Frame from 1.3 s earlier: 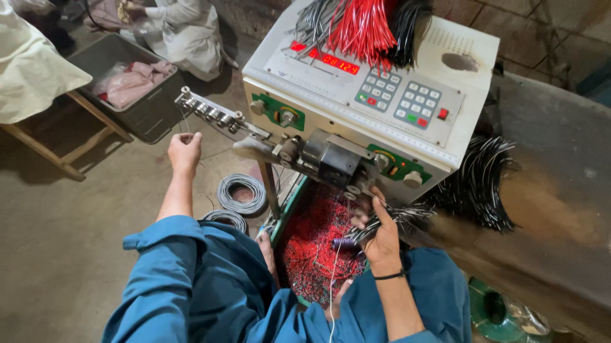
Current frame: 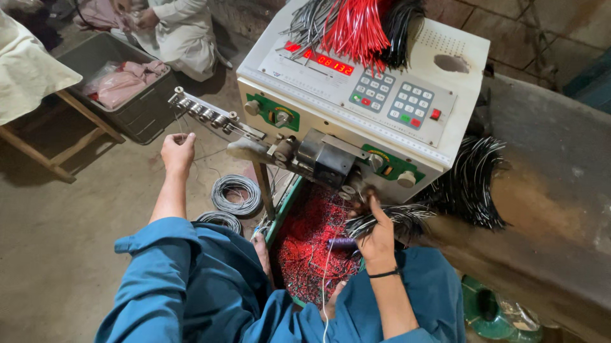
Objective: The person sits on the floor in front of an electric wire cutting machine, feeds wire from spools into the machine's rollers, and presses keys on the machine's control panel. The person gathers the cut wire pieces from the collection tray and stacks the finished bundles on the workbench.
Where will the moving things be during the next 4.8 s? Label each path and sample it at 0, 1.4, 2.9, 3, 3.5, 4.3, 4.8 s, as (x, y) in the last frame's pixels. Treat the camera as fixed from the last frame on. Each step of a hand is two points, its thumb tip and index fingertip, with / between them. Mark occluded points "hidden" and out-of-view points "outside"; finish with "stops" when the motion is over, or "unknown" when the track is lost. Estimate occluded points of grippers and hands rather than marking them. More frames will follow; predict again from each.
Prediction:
long thin dark wire: (182, 129) (185, 131) (197, 134) (197, 132) (192, 133) (186, 137) (183, 140)
left hand: (194, 131)/(185, 135) (198, 132)/(188, 135) (207, 135)/(198, 137) (208, 135)/(199, 137) (209, 136)/(201, 138) (206, 138)/(198, 140) (202, 140)/(193, 142)

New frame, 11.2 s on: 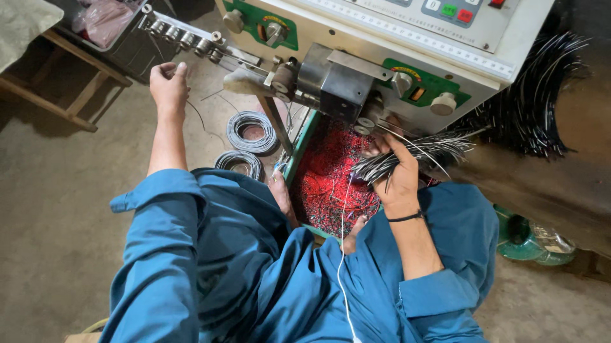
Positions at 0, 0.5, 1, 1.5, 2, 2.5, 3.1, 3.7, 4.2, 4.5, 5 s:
bundle of cut black wires: (409, 155) (411, 156) (412, 157) (413, 156) (415, 156) (415, 157) (413, 158) (414, 159) (415, 157) (422, 155) (421, 156)
right hand: (390, 136)/(389, 129) (394, 133)/(391, 135) (396, 136)/(393, 122) (393, 138)/(391, 123) (395, 137)/(394, 125) (398, 135)/(394, 126) (397, 136)/(396, 132) (397, 137)/(396, 130) (396, 133)/(397, 139) (410, 134)/(403, 126) (410, 133)/(403, 125)

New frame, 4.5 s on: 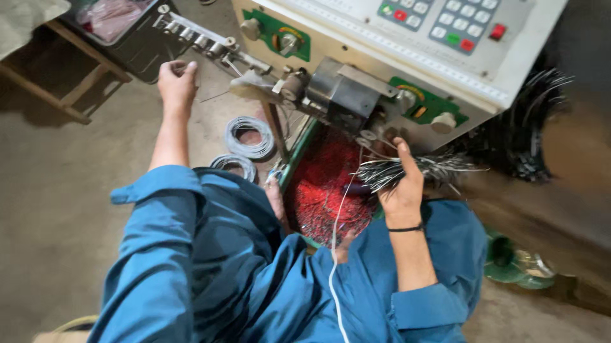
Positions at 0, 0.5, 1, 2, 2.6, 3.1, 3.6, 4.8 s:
bundle of cut black wires: (412, 171) (412, 172) (411, 173) (412, 162) (420, 157) (421, 163) (420, 166) (424, 180)
long thin dark wire: (175, 62) (176, 59) (181, 60) (172, 54) (182, 55) (180, 56) (186, 57) (237, 79)
left hand: (193, 60)/(183, 59) (194, 60)/(184, 59) (197, 60)/(187, 58) (199, 48)/(185, 49) (199, 46)/(185, 48) (204, 50)/(190, 51) (203, 52)/(191, 54) (342, 8)/outside
right hand: (402, 150)/(396, 142) (403, 149)/(397, 141) (398, 151)/(395, 145) (418, 137)/(407, 133) (418, 135)/(416, 127) (421, 140)/(418, 134) (417, 142)/(413, 134) (412, 159)/(410, 153)

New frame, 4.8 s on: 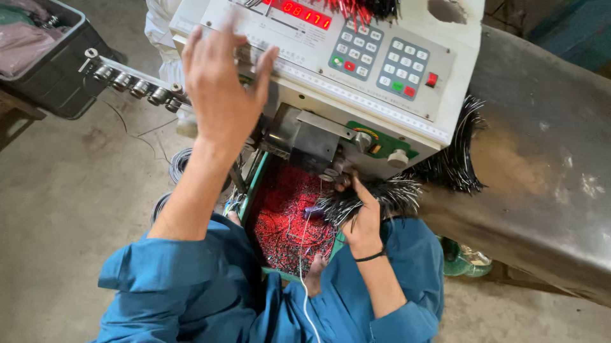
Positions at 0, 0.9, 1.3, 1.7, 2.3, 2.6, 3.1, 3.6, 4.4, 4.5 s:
left hand: (269, 53)/(239, 19) (279, 58)/(260, 53) (263, 56)/(233, 25) (249, 61)/(217, 27) (255, 50)/(237, 30) (248, 56)/(240, 42) (257, 50)/(235, 34) (255, 63)/(237, 24) (255, 75)/(217, 16) (260, 77)/(225, 17)
right hand: (355, 181)/(353, 175) (353, 180)/(350, 174) (353, 183)/(351, 171) (351, 186)/(349, 181) (351, 194)/(352, 194) (357, 185)/(355, 179) (361, 184)/(358, 178) (359, 181)/(353, 174) (350, 180)/(349, 182) (353, 182)/(354, 176)

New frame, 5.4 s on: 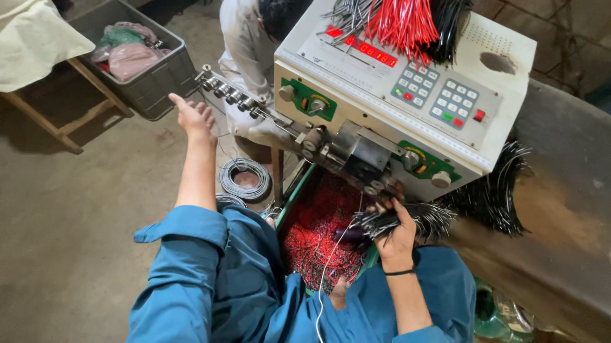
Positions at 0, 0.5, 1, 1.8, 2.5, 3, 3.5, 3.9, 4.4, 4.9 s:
long thin dark wire: (202, 100) (204, 97) (207, 101) (155, 134) (206, 109) (205, 111) (202, 116) (199, 111) stops
left hand: (164, 88)/(192, 95) (182, 83)/(214, 89) (218, 100)/(216, 100) (168, 128)/(178, 137) (224, 115)/(213, 109) (217, 111)/(211, 112) (222, 111)/(218, 114) (219, 111)/(215, 114) stops
right hand: (395, 201)/(398, 189) (397, 202)/(398, 187) (396, 203)/(395, 199) (406, 201)/(402, 195) (400, 198)/(396, 195) (402, 199)/(400, 195) stops

